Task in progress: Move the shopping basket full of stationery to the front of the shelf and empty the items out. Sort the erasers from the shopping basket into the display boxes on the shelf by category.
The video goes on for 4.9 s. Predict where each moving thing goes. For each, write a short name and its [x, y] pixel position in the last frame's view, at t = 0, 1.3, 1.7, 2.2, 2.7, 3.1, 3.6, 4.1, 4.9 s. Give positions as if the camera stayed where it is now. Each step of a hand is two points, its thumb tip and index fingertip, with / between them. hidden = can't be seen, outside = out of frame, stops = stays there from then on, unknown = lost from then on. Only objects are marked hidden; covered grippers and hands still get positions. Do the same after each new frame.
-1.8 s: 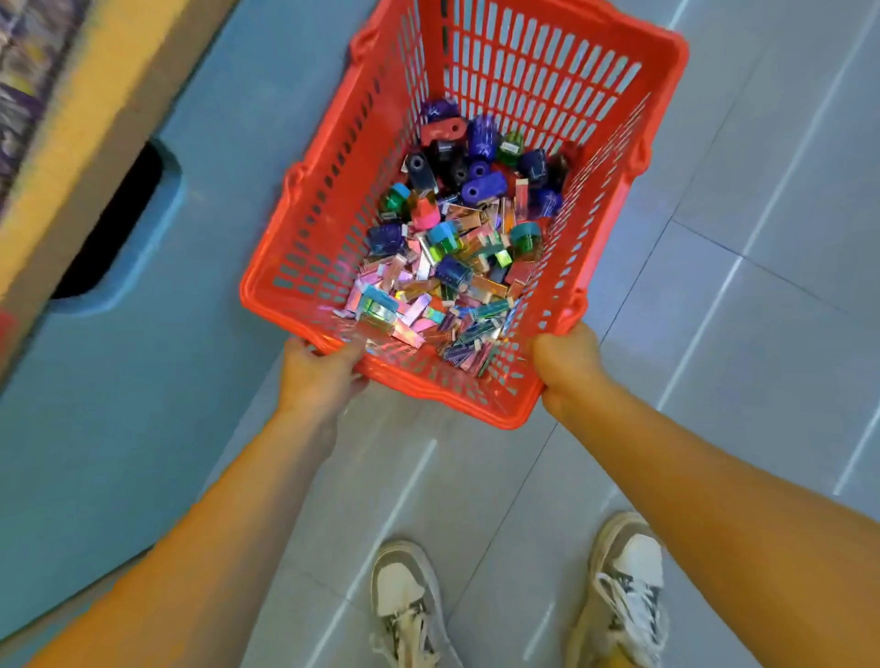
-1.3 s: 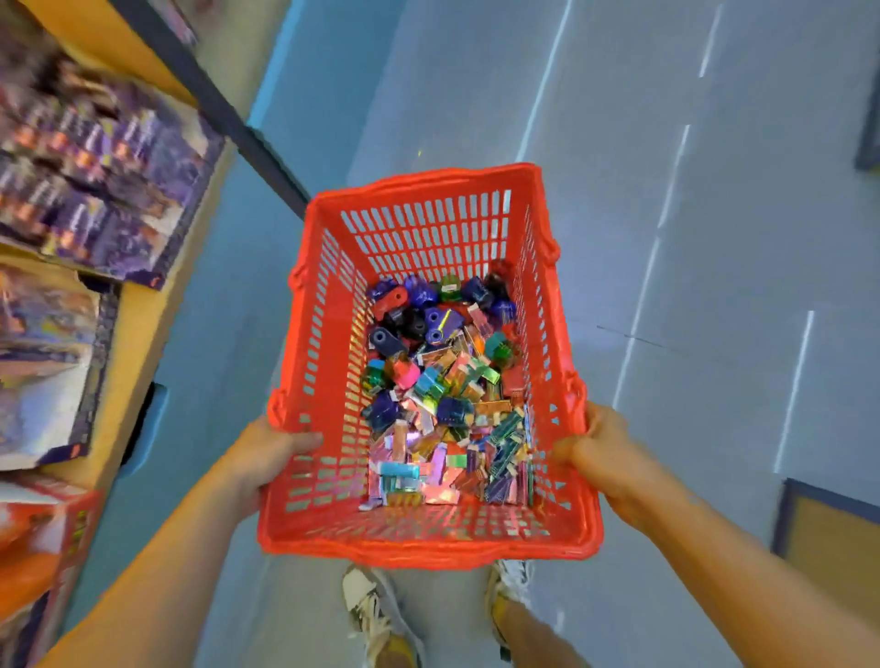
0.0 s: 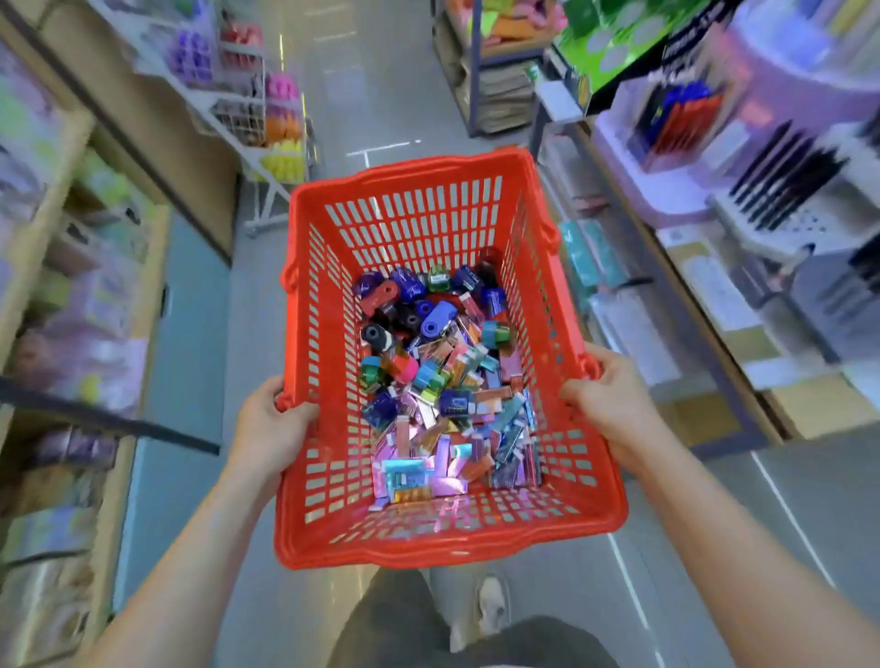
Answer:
red shopping basket of stationery: [440, 361] outside [548, 1] [592, 93] [602, 159] [619, 170] [614, 177] stops
pink and orange sharpener: [400, 366] [400, 366] [400, 366] [400, 366] [400, 366] [400, 366] [400, 366] [400, 366] [645, 178]
left hand: [315, 414]/[321, 389] outside outside [575, 66]/[575, 64] [602, 130]/[613, 129] [611, 143]/[609, 142] [632, 166]/[635, 175] [622, 189]/[630, 200] [659, 164]/[650, 163]
right hand: [562, 401]/[544, 365] [526, 14]/[526, 13] [555, 39]/[566, 48] [558, 104]/[566, 117] [564, 155]/[563, 171] [587, 176]/[589, 184] [606, 172]/[600, 175] [606, 180]/[612, 194] [653, 168]/[652, 168]

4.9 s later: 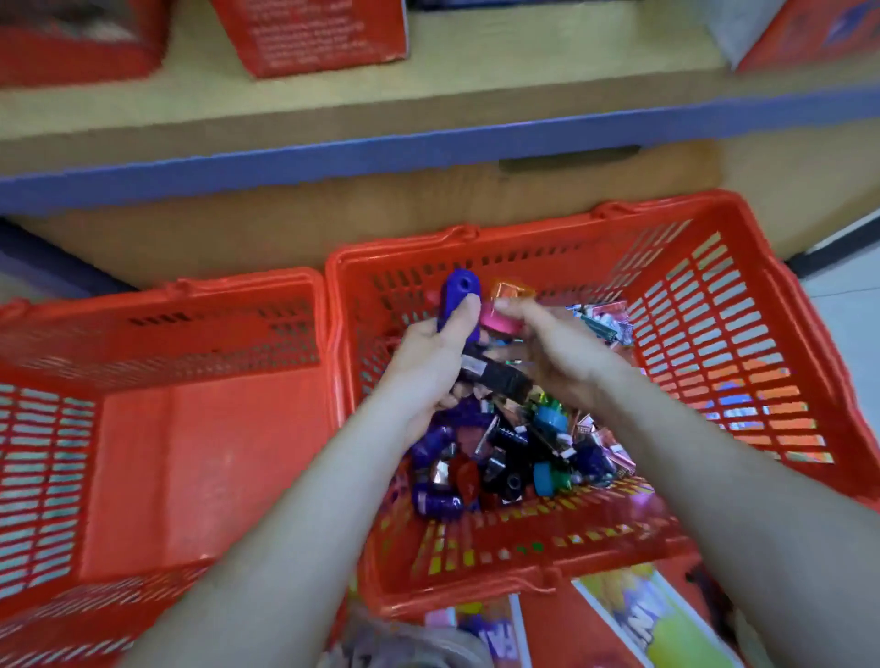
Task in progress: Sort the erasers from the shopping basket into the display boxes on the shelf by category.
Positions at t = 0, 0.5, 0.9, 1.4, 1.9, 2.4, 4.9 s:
pink and orange sharpener: [506, 309] [300, 434] [278, 387] stops
flat blue eraser: [459, 300] [264, 449] [266, 439] stops
flat black eraser: [492, 375] [279, 478] [263, 515] stops
translucent red eraser: hidden hidden hidden [458, 389] [482, 414] [268, 472] hidden
left hand: [477, 298]/[487, 342] [242, 479]/[240, 472] [260, 364]/[282, 354] [457, 475]/[477, 446] [484, 413]/[466, 389] [270, 493]/[255, 505] [208, 472]/[208, 491]
right hand: [490, 306]/[484, 320] [259, 477]/[291, 422] [464, 375]/[454, 357] [511, 501]/[492, 459] [533, 517]/[534, 483] [424, 389]/[424, 389] [231, 393]/[231, 431]

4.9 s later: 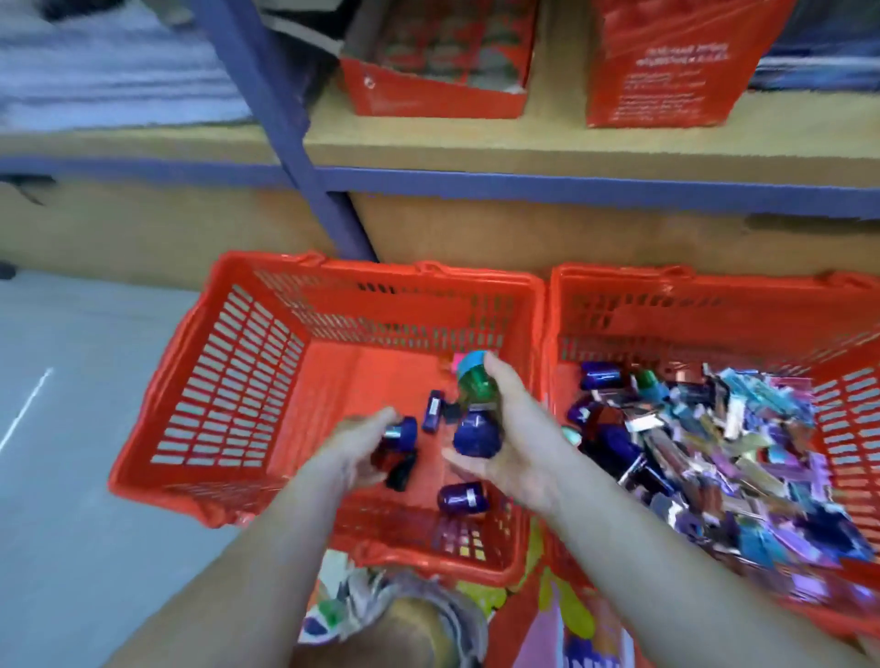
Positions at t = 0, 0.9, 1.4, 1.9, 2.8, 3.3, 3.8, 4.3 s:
handful of green and blue sharpeners: [477, 406] [473, 374] [473, 374] [473, 374] [473, 374] [473, 374] [473, 374] hidden
dark blue sharpener: [400, 434] [392, 368] stops
pair of blue and black erasers: hidden hidden hidden [613, 434] [528, 366] [383, 435] [375, 415] [375, 415]
handful of dark sharpeners: hidden hidden hidden [657, 477] [690, 435] [451, 424] hidden hidden
left hand: [402, 418]/[398, 433] [656, 461]/[659, 452] [608, 497]/[592, 450] [639, 446]/[619, 410] [532, 344]/[541, 327] [361, 424]/[363, 399] [586, 383]/[632, 367] [609, 433]/[600, 379]
right hand: [474, 354]/[455, 385] [666, 476]/[660, 475] [658, 539]/[650, 522] [652, 494]/[645, 451] [671, 417]/[668, 414] [450, 398]/[440, 404] [700, 367]/[683, 348] [644, 408]/[641, 360]

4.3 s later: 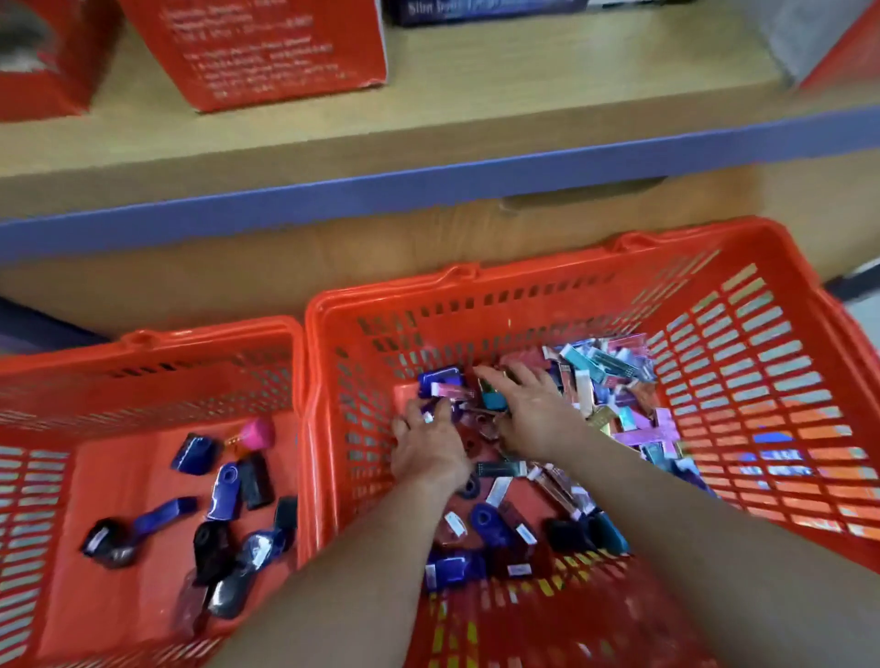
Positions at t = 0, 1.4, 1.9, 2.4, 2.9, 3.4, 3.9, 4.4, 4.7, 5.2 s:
purple sharpener and red eraser: hidden [451, 373] [143, 492] [164, 512] [138, 577] stops
teal sharpener and red eraser: hidden [562, 408] [312, 465] [267, 489] [267, 489] [267, 489] [267, 489] [267, 489] [267, 489] hidden
pair of pink and teal sharpeners: hidden hidden hidden hidden hidden hidden [472, 492] [478, 495] [485, 474] [138, 506]
teal-green sharpener and black eraser: hidden hidden hidden hidden hidden hidden [613, 539] [594, 530] [581, 523] [297, 472]
left hand: [460, 457]/[442, 394] [498, 377]/[460, 369] [138, 538]/[106, 536] [60, 594]/[64, 560] [420, 483]/[465, 462] [467, 537]/[473, 466] [487, 474]/[474, 461] [490, 474]/[482, 455] [504, 444]/[490, 431] [115, 441]/[128, 449]
right hand: [489, 419]/[476, 363] [552, 395]/[533, 357] [171, 505]/[208, 443] [187, 545]/[202, 496] [559, 473]/[546, 476] [572, 556]/[575, 523] [593, 542]/[587, 527] [573, 566]/[560, 514] [549, 498]/[568, 500] [249, 411]/[233, 452]

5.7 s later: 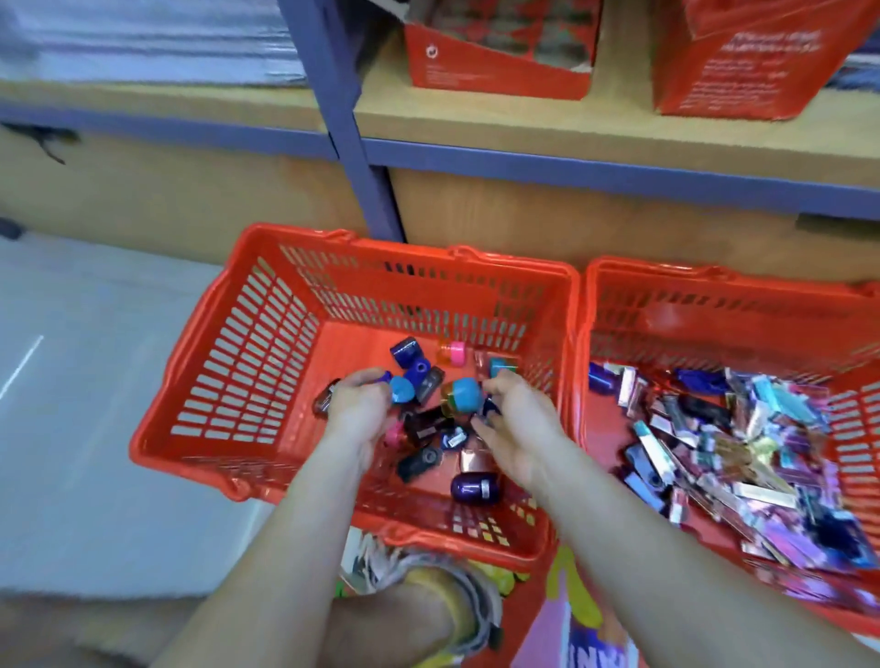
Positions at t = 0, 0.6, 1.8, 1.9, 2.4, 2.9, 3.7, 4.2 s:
pair of pink and teal sharpeners: [397, 409] [449, 392] hidden hidden hidden hidden hidden hidden
teal-green sharpener and black eraser: [463, 397] [513, 391] hidden hidden hidden hidden hidden hidden
pair of red and blue sharpeners: hidden hidden [663, 387] [655, 384] [655, 335] [373, 437] hidden hidden
pair of blue and black sharpeners: [701, 395] [701, 395] [690, 395] [693, 403] [795, 320] [474, 416] hidden hidden
handful of blue and purple sharpeners: hidden hidden hidden hidden hidden hidden [647, 500] [624, 493]
left hand: [389, 394]/[391, 368] [659, 414]/[677, 396] [651, 386]/[662, 370] [661, 390]/[647, 376] [667, 265]/[695, 291] [393, 411]/[393, 407] [664, 449]/[695, 450] [622, 515]/[607, 492]
right hand: [476, 389]/[480, 369] [790, 409]/[776, 395] [709, 425]/[702, 377] [700, 425]/[703, 382] [832, 304]/[731, 312] [476, 416]/[475, 398] [745, 453]/[723, 444] [680, 459]/[674, 411]

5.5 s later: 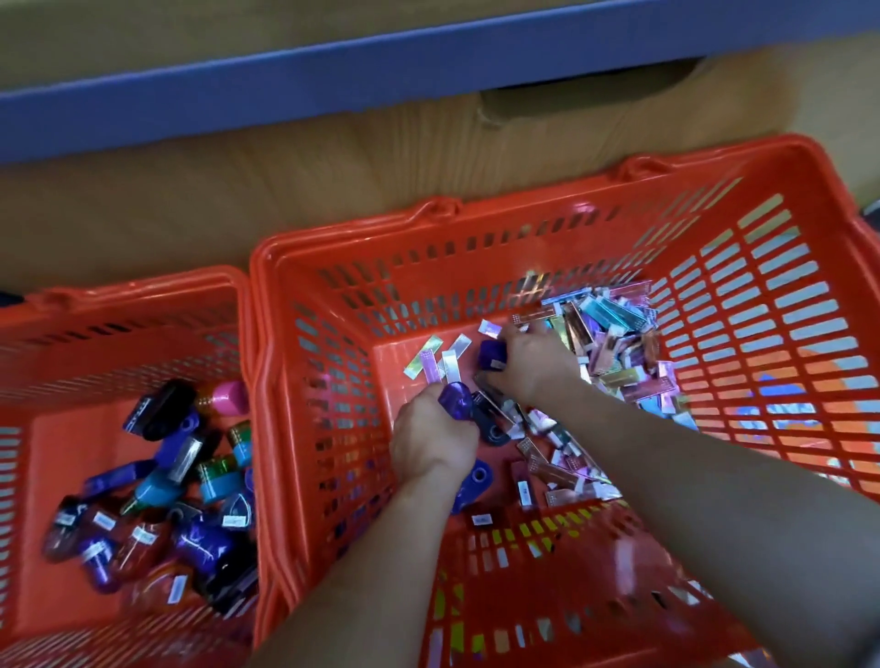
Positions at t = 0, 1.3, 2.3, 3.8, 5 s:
handful of blue and purple sharpeners: [461, 405] [125, 578] hidden hidden hidden
handful of dark blue and red erasers: [492, 355] [206, 527] hidden hidden hidden
handful of black, red and blue erasers: hidden hidden hidden [483, 391] [2, 471]
navy sharpener and red eraser: hidden hidden [678, 434] [588, 374] [439, 371]
left hand: [465, 417]/[462, 397] [115, 561]/[85, 561] [506, 528]/[501, 463] [485, 407]/[486, 355] outside/[22, 385]
right hand: [481, 373]/[507, 339] [184, 561]/[203, 495] [686, 458]/[671, 408] [594, 387]/[579, 357] [398, 302]/[346, 285]

